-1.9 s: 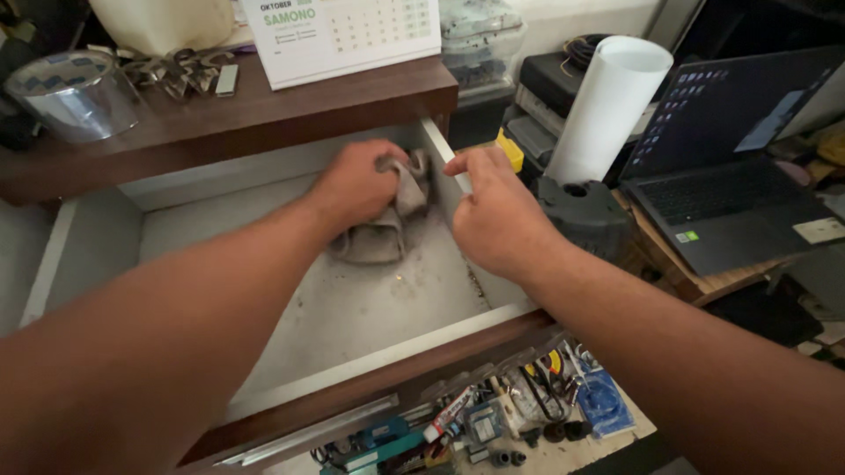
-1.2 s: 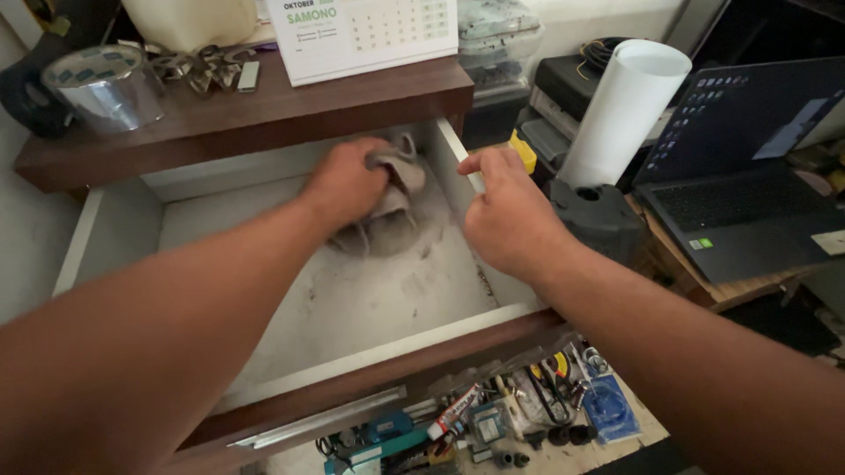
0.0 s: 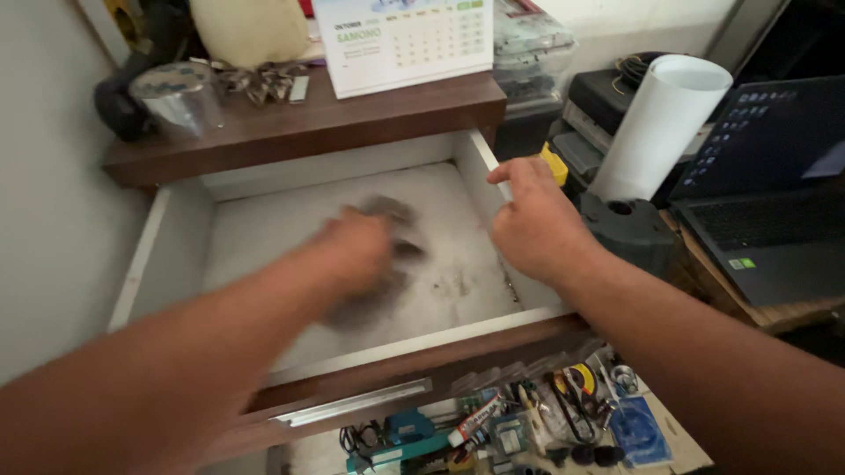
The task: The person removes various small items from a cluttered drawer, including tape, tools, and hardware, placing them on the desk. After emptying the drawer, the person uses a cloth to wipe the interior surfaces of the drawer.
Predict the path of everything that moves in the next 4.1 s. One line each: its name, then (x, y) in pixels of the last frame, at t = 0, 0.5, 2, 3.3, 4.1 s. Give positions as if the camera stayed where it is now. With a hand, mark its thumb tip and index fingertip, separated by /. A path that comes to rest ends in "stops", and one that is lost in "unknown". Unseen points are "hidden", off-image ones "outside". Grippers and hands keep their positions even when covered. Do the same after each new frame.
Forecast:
grey-brown cloth: (378, 267) (329, 263) (443, 263) (472, 311) (380, 271)
left hand: (383, 273)/(376, 244) (331, 250)/(327, 230) (443, 248)/(470, 232) (477, 302)/(516, 293) (399, 251)/(426, 235)
right hand: (515, 208)/(500, 180) (505, 213)/(490, 194) (545, 244)/(535, 228) (535, 240)/(528, 223) (536, 239)/(533, 223)

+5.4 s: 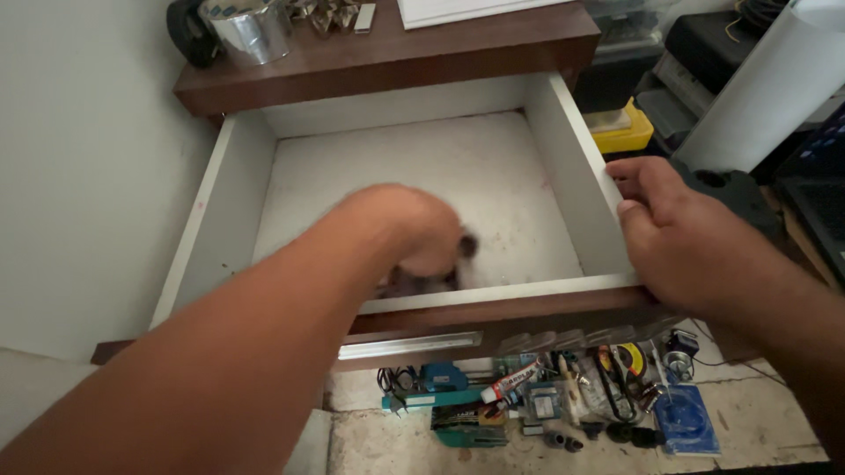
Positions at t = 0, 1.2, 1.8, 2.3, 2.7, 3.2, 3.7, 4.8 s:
grey-brown cloth: (429, 274) (429, 255) (429, 255) (432, 276) (482, 293) (457, 270) (438, 274) (507, 291)
left hand: (434, 261)/(428, 267) (212, 211)/(206, 200) (243, 191)/(235, 191) (424, 270)/(419, 268) (475, 286)/(468, 283) (473, 237)/(473, 232) (483, 253)/(508, 257) (528, 268)/(556, 285)
right hand: (614, 199)/(612, 181) (587, 229)/(594, 243) (592, 235)/(605, 244) (609, 233)/(627, 245) (613, 244)/(631, 257) (612, 248)/(619, 256) (615, 253)/(621, 265) (620, 255)/(624, 265)

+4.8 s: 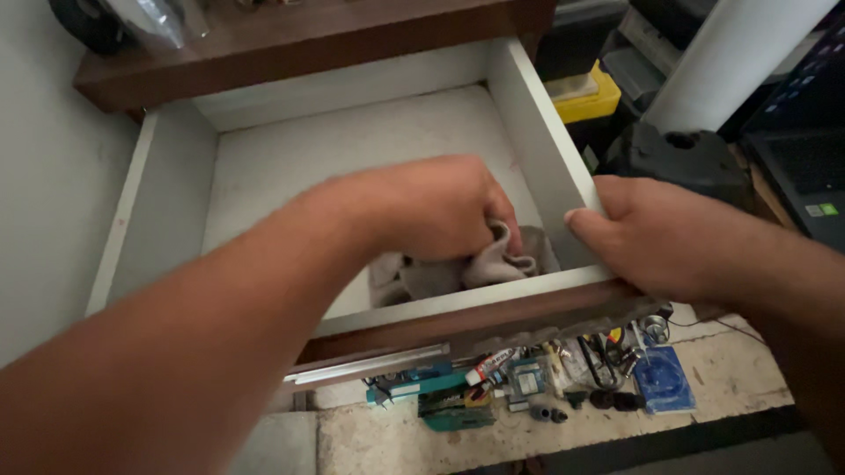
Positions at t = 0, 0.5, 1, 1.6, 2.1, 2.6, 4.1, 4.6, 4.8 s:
grey-brown cloth: (465, 269) (458, 277) (518, 257) (458, 265) (453, 270) (530, 244) outside outside outside
left hand: (481, 246)/(513, 260) (516, 279)/(542, 252) (512, 270)/(559, 264) (513, 260)/(534, 237) (505, 260)/(520, 237) (525, 263)/(527, 244) outside outside outside
right hand: (579, 217)/(586, 225) (572, 213)/(580, 222) (578, 207)/(586, 215) (570, 208)/(579, 221) (568, 211)/(578, 221) (569, 211)/(569, 217) outside outside outside

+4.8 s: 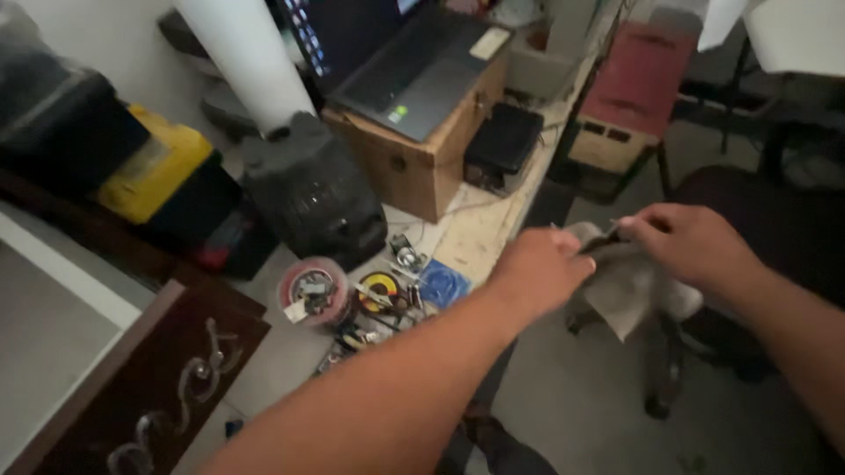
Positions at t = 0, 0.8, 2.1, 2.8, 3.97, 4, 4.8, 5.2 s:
grey-brown cloth: (626, 280) (600, 233) (584, 251) (478, 142) outside outside outside (15, 416)
left hand: (586, 268)/(568, 249) (549, 236)/(542, 243) (580, 217)/(589, 212) (418, 48)/(423, 70) outside outside outside (4, 378)/(24, 325)
right hand: (624, 235)/(632, 236) (643, 205)/(641, 197) (666, 190)/(666, 197) outside/(445, 2) outside outside outside (3, 307)/outside

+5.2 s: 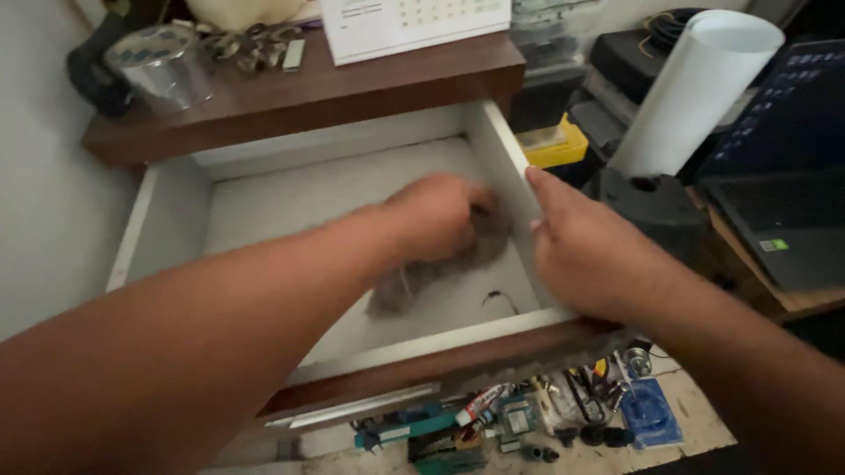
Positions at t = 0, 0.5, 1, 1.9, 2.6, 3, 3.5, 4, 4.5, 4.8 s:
grey-brown cloth: (442, 264) (464, 308) (431, 310) (434, 266) (302, 258) (405, 165) (475, 243) (451, 249) (414, 200) (380, 209)
left hand: (466, 242)/(489, 219) (503, 295)/(519, 295) (481, 307)/(496, 311) (450, 238)/(479, 245) (332, 218)/(334, 218) (416, 187)/(418, 167) (489, 239)/(480, 236) (471, 224)/(480, 192) (436, 175)/(447, 136) (397, 178)/(406, 148)

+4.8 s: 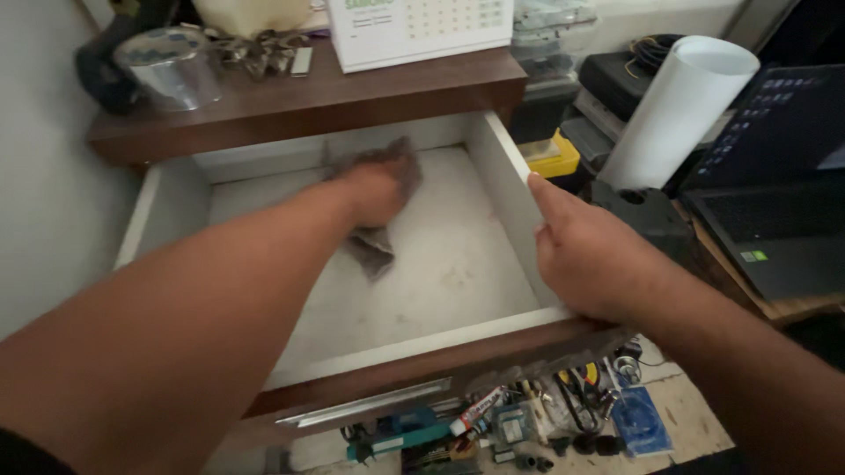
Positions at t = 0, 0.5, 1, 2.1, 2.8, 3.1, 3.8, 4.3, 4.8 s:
grey-brown cloth: (380, 218) (241, 251) (230, 300) (283, 322) (295, 318) (300, 317) (299, 350) (244, 339) (374, 326)
left hand: (399, 189)/(408, 160) (264, 206)/(259, 176) (231, 270)/(224, 247) (305, 290)/(316, 302) (331, 323)/(326, 318) (305, 274)/(321, 271) (361, 343)/(345, 334) (292, 309)/(306, 313) (402, 307)/(402, 308)

